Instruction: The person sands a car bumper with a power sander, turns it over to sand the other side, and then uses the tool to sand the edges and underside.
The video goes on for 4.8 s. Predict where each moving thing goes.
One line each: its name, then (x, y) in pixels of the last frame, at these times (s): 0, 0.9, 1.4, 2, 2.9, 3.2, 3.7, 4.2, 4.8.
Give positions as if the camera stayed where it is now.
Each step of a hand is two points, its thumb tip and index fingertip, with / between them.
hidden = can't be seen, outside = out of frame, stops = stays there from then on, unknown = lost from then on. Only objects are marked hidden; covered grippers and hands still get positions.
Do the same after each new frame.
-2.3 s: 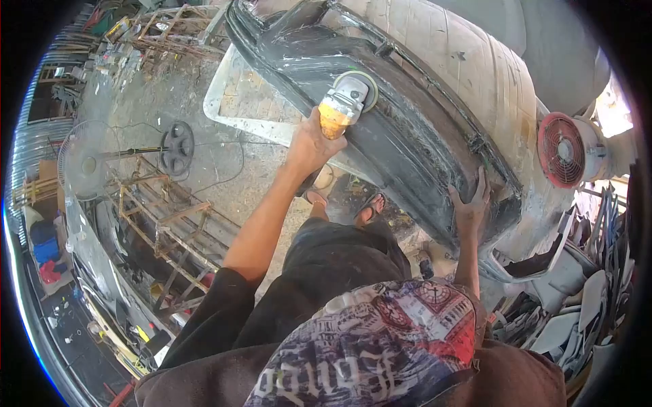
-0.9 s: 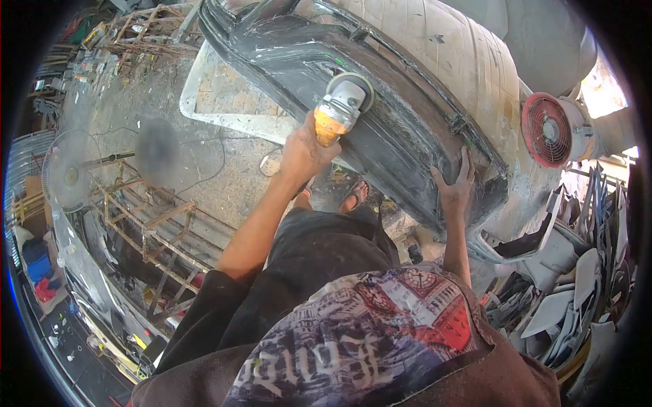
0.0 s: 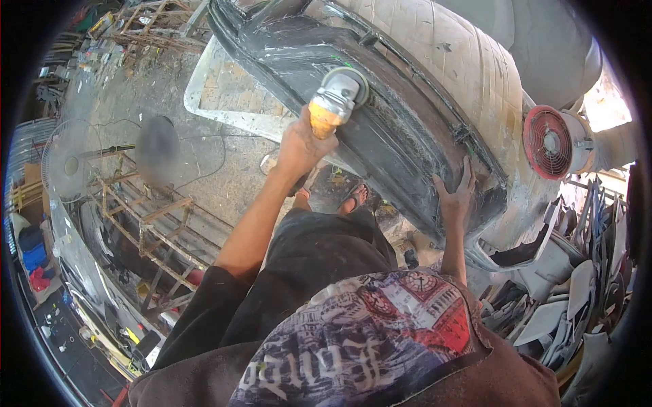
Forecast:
yellow and silver angle grinder (power sander): (327, 112) (331, 114) (318, 106) (311, 96) (302, 91) (296, 89) (304, 92) stops
left hand: (335, 139)/(318, 114) (332, 139)/(316, 113) (327, 133)/(310, 107) (320, 121)/(300, 99) (312, 113)/(290, 97) (308, 112)/(286, 94) (313, 115)/(291, 98) (311, 115)/(290, 97) (310, 116)/(289, 93)

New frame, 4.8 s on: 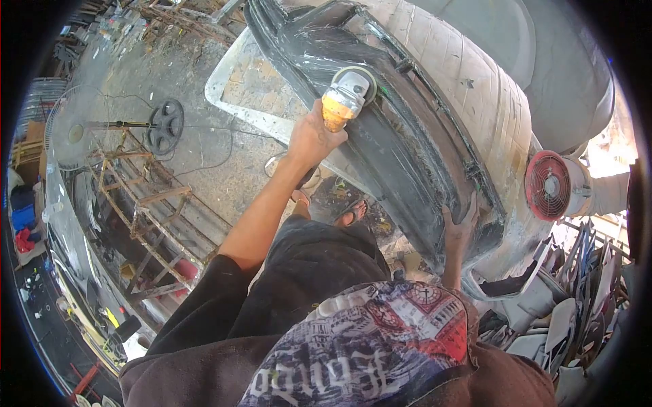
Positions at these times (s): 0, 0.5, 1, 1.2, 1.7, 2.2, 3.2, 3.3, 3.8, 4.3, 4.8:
yellow and silver angle grinder (power sander): (338, 107) (328, 100) (346, 112) (362, 129) (379, 156) (390, 173) (359, 184) (356, 186) (359, 173) (365, 180) (368, 190)
left hand: (343, 132)/(325, 105) (335, 124)/(317, 101) (350, 137)/(334, 111) (363, 153)/(352, 124) (376, 177)/(369, 149) (385, 192)/(383, 166) (364, 202)/(354, 177) (362, 206)/(351, 181) (362, 193)/(351, 171) (369, 199)/(356, 171) (378, 209)/(359, 187)

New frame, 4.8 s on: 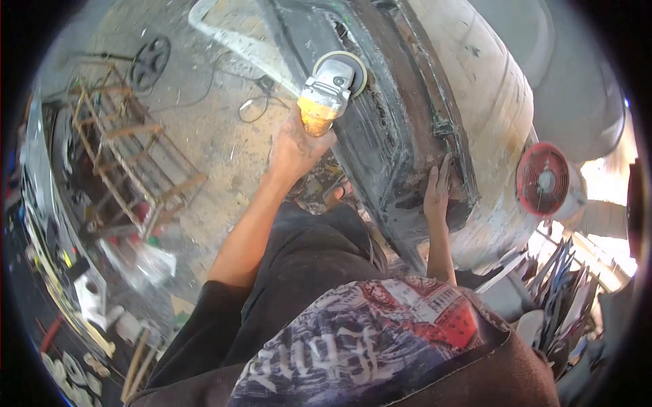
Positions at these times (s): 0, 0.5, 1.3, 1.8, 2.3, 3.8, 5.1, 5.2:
yellow and silver angle grinder (power sander): (320, 109) (311, 125) (338, 107) (343, 115) (348, 127) (355, 154) (357, 165) (358, 167)
left hand: (329, 133)/(310, 105) (328, 147)/(306, 125) (348, 133)/(323, 107) (351, 140)/(330, 113) (355, 153)/(335, 125) (356, 174)/(342, 142) (356, 187)/(347, 159) (355, 189)/(347, 161)
right hand: (435, 168)/(449, 155) (451, 124)/(476, 104) (439, 115)/(454, 99) stops

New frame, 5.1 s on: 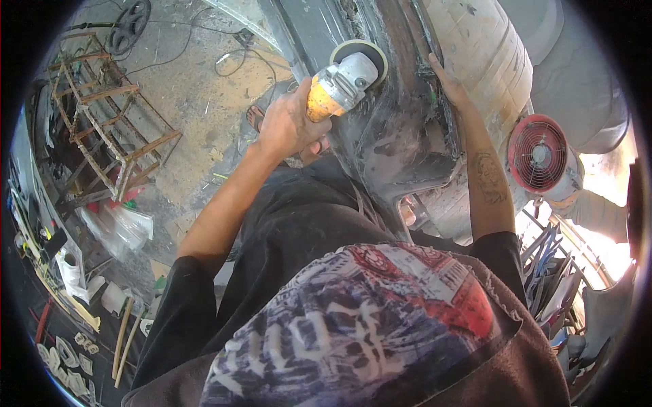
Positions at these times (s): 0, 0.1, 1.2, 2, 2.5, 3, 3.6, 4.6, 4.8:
yellow and silver angle grinder (power sander): (327, 97) (328, 100) (329, 100) (330, 82) (328, 79) (325, 69) (308, 48) (314, 43) (312, 31)
left hand: (325, 122)/(315, 91) (324, 124)/(316, 92) (327, 126)/(315, 91) (331, 107)/(316, 74) (328, 104)/(313, 71) (327, 96)/(311, 62) (317, 74)/(298, 38) (318, 67)/(299, 37) (321, 56)/(300, 26)

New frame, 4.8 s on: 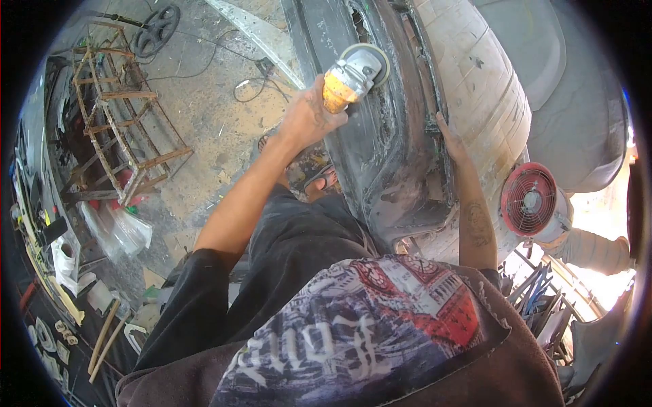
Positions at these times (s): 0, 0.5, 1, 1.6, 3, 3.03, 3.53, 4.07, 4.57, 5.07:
yellow and silver angle grinder (power sander): (341, 89) (341, 92) (342, 94) (256, 108) (184, 151) (183, 147) (160, 49) (165, 19) (146, 38) (162, 32)
left hand: (346, 114)/(331, 82) (343, 115)/(329, 84) (342, 120)/(331, 89) (275, 130)/(271, 115) (213, 163)/(210, 149) (210, 159)/(206, 144) (172, 61)/(177, 52) (176, 32)/(181, 28) (153, 48)/(159, 45) (169, 60)/(174, 54)

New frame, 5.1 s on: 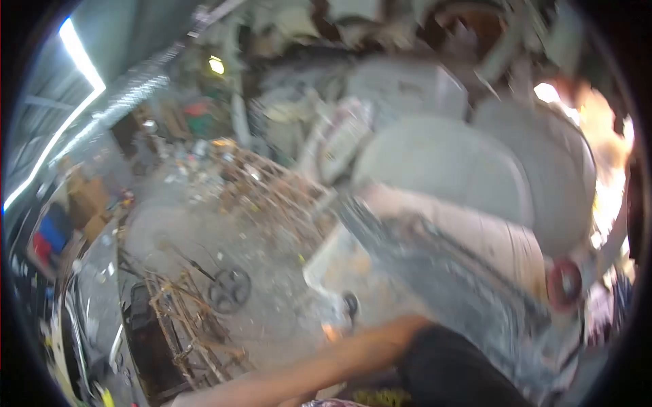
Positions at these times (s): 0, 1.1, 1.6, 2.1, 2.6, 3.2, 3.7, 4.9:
yellow and silver angle grinder (power sander): (334, 326) (341, 285) (331, 269) (361, 255) (397, 251) (409, 247) (419, 253) (419, 254)
left hand: (351, 346)/(349, 341) (354, 294)/(352, 289) (342, 280)/(341, 279) (371, 262)/(370, 257) (409, 256)/(403, 251) (414, 259)/(406, 249) (420, 264)/(414, 253) (419, 265)/(413, 254)
right hand: outside (533, 397)/(539, 394) (484, 366)/(484, 357) (345, 294)/(367, 272) (393, 291)/(400, 269) (465, 277)/(478, 260) stops

